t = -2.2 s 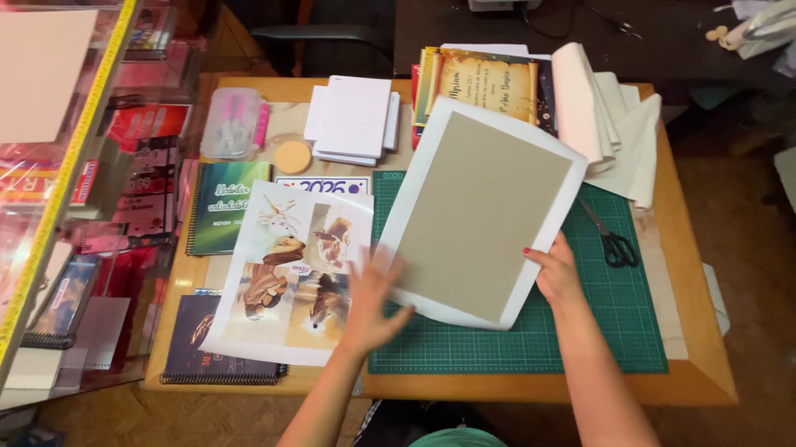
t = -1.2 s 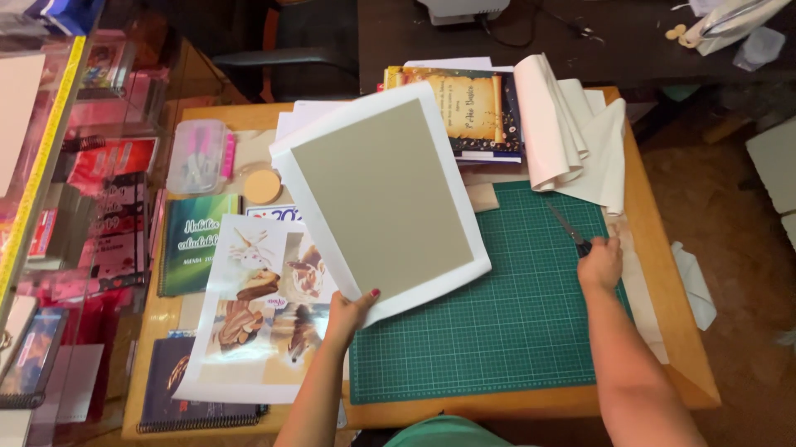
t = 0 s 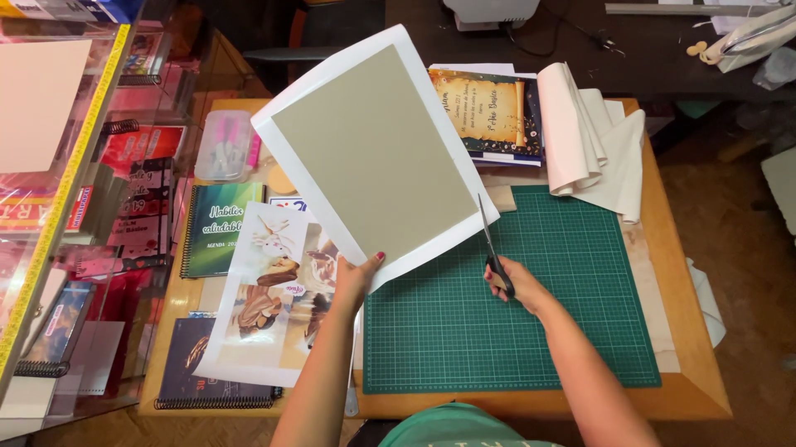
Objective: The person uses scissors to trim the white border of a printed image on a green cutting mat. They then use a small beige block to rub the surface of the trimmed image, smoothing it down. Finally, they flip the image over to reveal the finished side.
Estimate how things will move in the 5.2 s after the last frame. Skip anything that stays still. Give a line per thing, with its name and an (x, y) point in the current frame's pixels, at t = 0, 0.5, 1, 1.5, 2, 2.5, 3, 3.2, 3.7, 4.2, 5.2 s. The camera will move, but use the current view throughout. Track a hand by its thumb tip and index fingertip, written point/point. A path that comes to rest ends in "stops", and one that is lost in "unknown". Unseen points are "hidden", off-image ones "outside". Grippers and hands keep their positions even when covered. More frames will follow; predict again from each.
grey cardboard on white cover sheet: (374, 156) (367, 167) (371, 168) (394, 196) (404, 206) (373, 204) (389, 164) (387, 178) (432, 188) (466, 236) (388, 158)
black-handled scissors: (493, 252) (490, 255) (492, 258) (495, 262) (497, 273) (487, 266) (428, 308) (487, 264) (543, 210) (582, 190) (509, 233)
white paper corner offcuts: hidden hidden hidden (510, 215) (520, 223) (500, 205) (408, 270) (404, 278) (419, 302) (392, 294) (331, 275)
left hand: (388, 248)/(371, 246) (379, 262)/(358, 265) (391, 259)/(374, 262) (416, 281)/(403, 277) (426, 289)/(413, 282) (412, 270)/(396, 272) (419, 245)/(413, 243) (419, 249)/(409, 245) (445, 273)/(433, 259) (376, 258)/(354, 224) (360, 241)/(339, 229)
right hand: (480, 272)/(487, 275) (477, 275)/(489, 280) (475, 273)/(482, 274) (473, 270)/(477, 272) (476, 269)/(479, 272) (472, 272)/(476, 287) (440, 316)/(428, 339) (463, 275)/(471, 272) (497, 204)/(518, 200) (535, 215)/(547, 192) (496, 252)/(499, 254)

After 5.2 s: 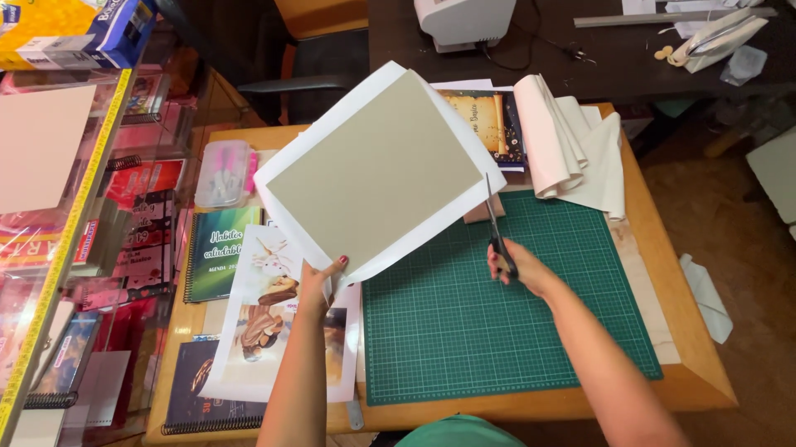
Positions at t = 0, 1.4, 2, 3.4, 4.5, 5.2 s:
grey cardboard on white cover sheet: (376, 173) (388, 189) (394, 193) (439, 220) (405, 175) (410, 177)
black-handled scissors: (495, 233) (500, 239) (502, 234) (512, 258) (418, 332) (412, 323)
white paper corner offcuts: (328, 288) (338, 305) (340, 309) (394, 330) (392, 294) (395, 298)
left hand: (353, 252)/(334, 244) (363, 273)/(345, 265) (362, 272)/(352, 268) (414, 299)/(406, 296) (404, 260)/(403, 270) (410, 260)/(407, 251)
right hand: (486, 254)/(489, 256) (487, 253)/(480, 248) (489, 256)/(480, 247) (496, 239)/(503, 236) (434, 346)/(431, 367) (440, 335)/(429, 361)

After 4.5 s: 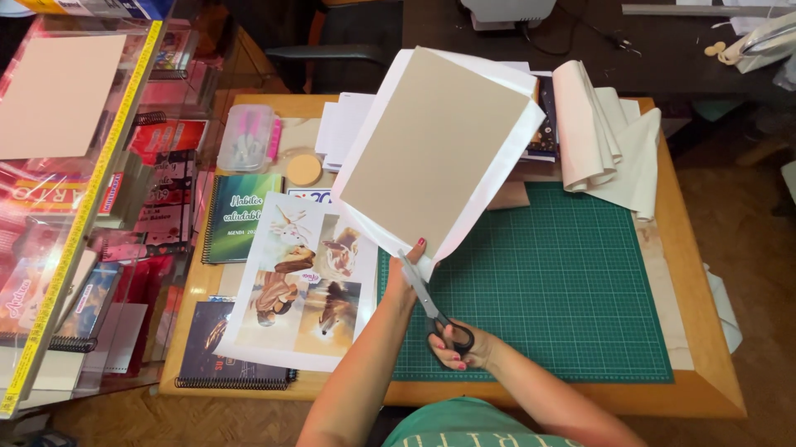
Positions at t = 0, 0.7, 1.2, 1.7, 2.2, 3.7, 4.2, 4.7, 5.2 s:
grey cardboard on white cover sheet: (434, 153) (439, 155) (413, 148) (411, 155) (453, 166) (375, 121) (377, 127) (378, 130) (384, 128)
black-handled scissors: (433, 312) (429, 302) (428, 317) (515, 225) (522, 205) (502, 225) (504, 218) stops
white paper corner offcuts: (409, 272) (412, 276) (400, 266) (391, 271) (418, 287) (368, 260) (376, 265) (374, 266) (369, 261)
left hand: (424, 239)/(423, 250) (432, 239)/(428, 231) (413, 233)/(409, 235) (409, 238)/(403, 237) (447, 252)/(430, 237) (383, 231)/(369, 223) (400, 230)/(389, 225) (396, 234)/(386, 229) (391, 227)/(385, 224)
right hand: (448, 327)/(443, 347) (457, 316)/(442, 341) (417, 337)/(431, 345) (497, 220)/(500, 223) (475, 208)/(501, 194) (488, 243)/(494, 249) (488, 235)/(498, 245) (490, 239)/(504, 248) (494, 242)/(506, 250)

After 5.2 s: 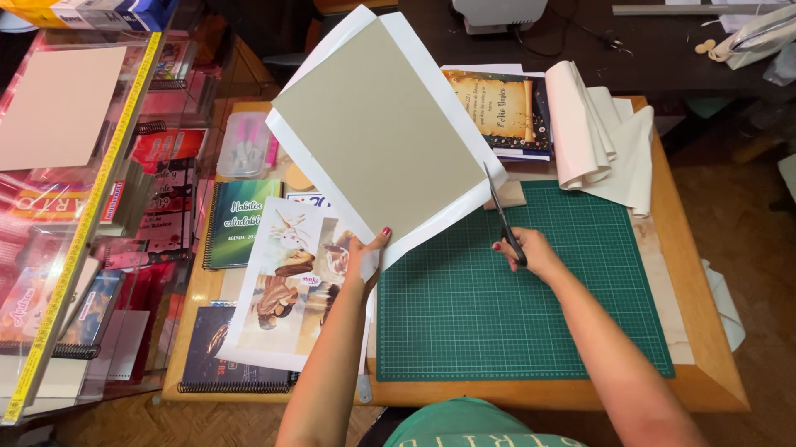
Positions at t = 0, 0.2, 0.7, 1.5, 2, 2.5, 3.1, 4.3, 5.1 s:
grey cardboard on white cover sheet: (379, 134) (377, 128) (402, 149) (433, 183) (423, 184) (394, 176) (365, 174) (442, 179) (469, 233)
black-handled scissors: (505, 223) (508, 226) (506, 228) (515, 254) (503, 251) (434, 295) (430, 303) (561, 172) (589, 185)
white paper corner offcuts: (368, 266) (369, 263) (391, 277) (426, 301) (422, 299) (404, 273) (402, 270) (392, 294) (360, 277)
left hand: (389, 232)/(383, 228) (392, 227)/(385, 224) (414, 240)/(407, 236) (449, 264)/(443, 260) (444, 263)/(436, 259) (421, 243)/(415, 245) (407, 235)/(405, 238) (424, 266)/(410, 243) (376, 242)/(366, 237)
right hand: (492, 244)/(504, 251) (495, 243)/(495, 246) (484, 244)/(487, 245) (492, 242)/(494, 241) (486, 234)/(490, 244) (465, 300)/(448, 328) (420, 322)/(444, 325) (519, 191)/(534, 169) (548, 212)/(559, 192)

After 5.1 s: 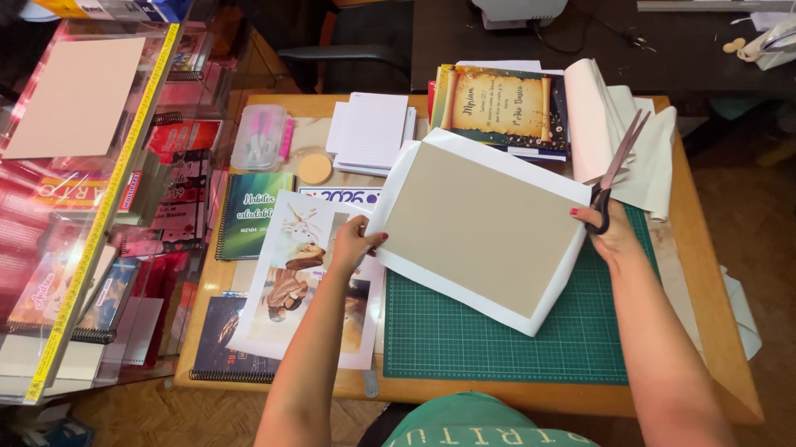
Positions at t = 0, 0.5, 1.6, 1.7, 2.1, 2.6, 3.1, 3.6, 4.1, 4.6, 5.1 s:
grey cardboard on white cover sheet: (480, 230) (483, 223) (405, 146) (406, 145) (404, 143) (410, 152) (419, 151) (421, 152) (438, 167) (447, 173) (450, 224)
black-handled scissors: (606, 185) (612, 190) (512, 220) (513, 219) (514, 218) (517, 212) (520, 217) (520, 218) (529, 229) (526, 233) (598, 234)
white paper corner offcuts: (369, 270) (349, 259) (350, 265) (352, 269) (354, 274) (366, 284) (372, 283) (368, 279) (381, 292) (395, 300) (379, 309)
left hand: (386, 236)/(375, 231) (376, 222)/(390, 235) (359, 228)/(356, 231) (360, 231)/(359, 233) (363, 235)/(361, 235) (372, 245)/(370, 242) (380, 244)/(381, 244) (377, 242)/(378, 242) (389, 253)/(390, 252) (405, 259)/(408, 262) (394, 276)/(393, 280)
right hand: (561, 211)/(573, 190) (568, 213)/(581, 200) (497, 230)/(490, 237) (499, 230)/(492, 236) (495, 228)/(496, 239) (493, 222)/(498, 234) (501, 225)/(493, 221) (497, 230)/(494, 224) (498, 225)/(504, 222) (508, 216)/(512, 222) (571, 231)/(575, 239)

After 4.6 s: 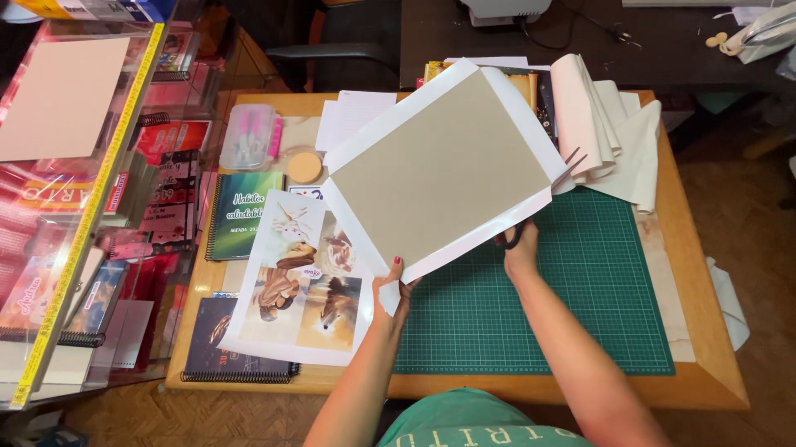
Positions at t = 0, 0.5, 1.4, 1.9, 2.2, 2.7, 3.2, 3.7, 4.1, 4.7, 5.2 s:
grey cardboard on white cover sheet: (440, 170) (444, 221) (473, 273) (473, 273) (473, 273) (473, 273) (473, 273) (473, 273) (473, 273) (466, 275) (464, 265)
black-handled scissors: (519, 228) (591, 228) (431, 312) (507, 257) (594, 252) (590, 243) stops
white paper corner offcuts: (389, 298) (374, 307) (409, 284) (395, 274) (392, 282) (431, 280) (459, 198) (462, 180) stops
left hand: (399, 256)/(402, 259) (389, 274)/(388, 278) (435, 250)/(448, 255) (411, 237)/(427, 236) (414, 251)/(418, 245) (449, 264)/(452, 250) (403, 251)/(402, 248) (403, 283)/(413, 276) (398, 284)/(400, 265) (396, 280)/(393, 265) (400, 279)/(397, 260)
right hand: (501, 212)/(505, 218) (563, 226)/(567, 234) (448, 337)/(450, 344) (491, 274)/(495, 270) (589, 271)/(604, 272) (467, 252)/(469, 236) (463, 197)/(466, 191) (468, 182)/(474, 162) (491, 251)/(499, 239) (534, 257)/(552, 245) (539, 242)/(540, 243)

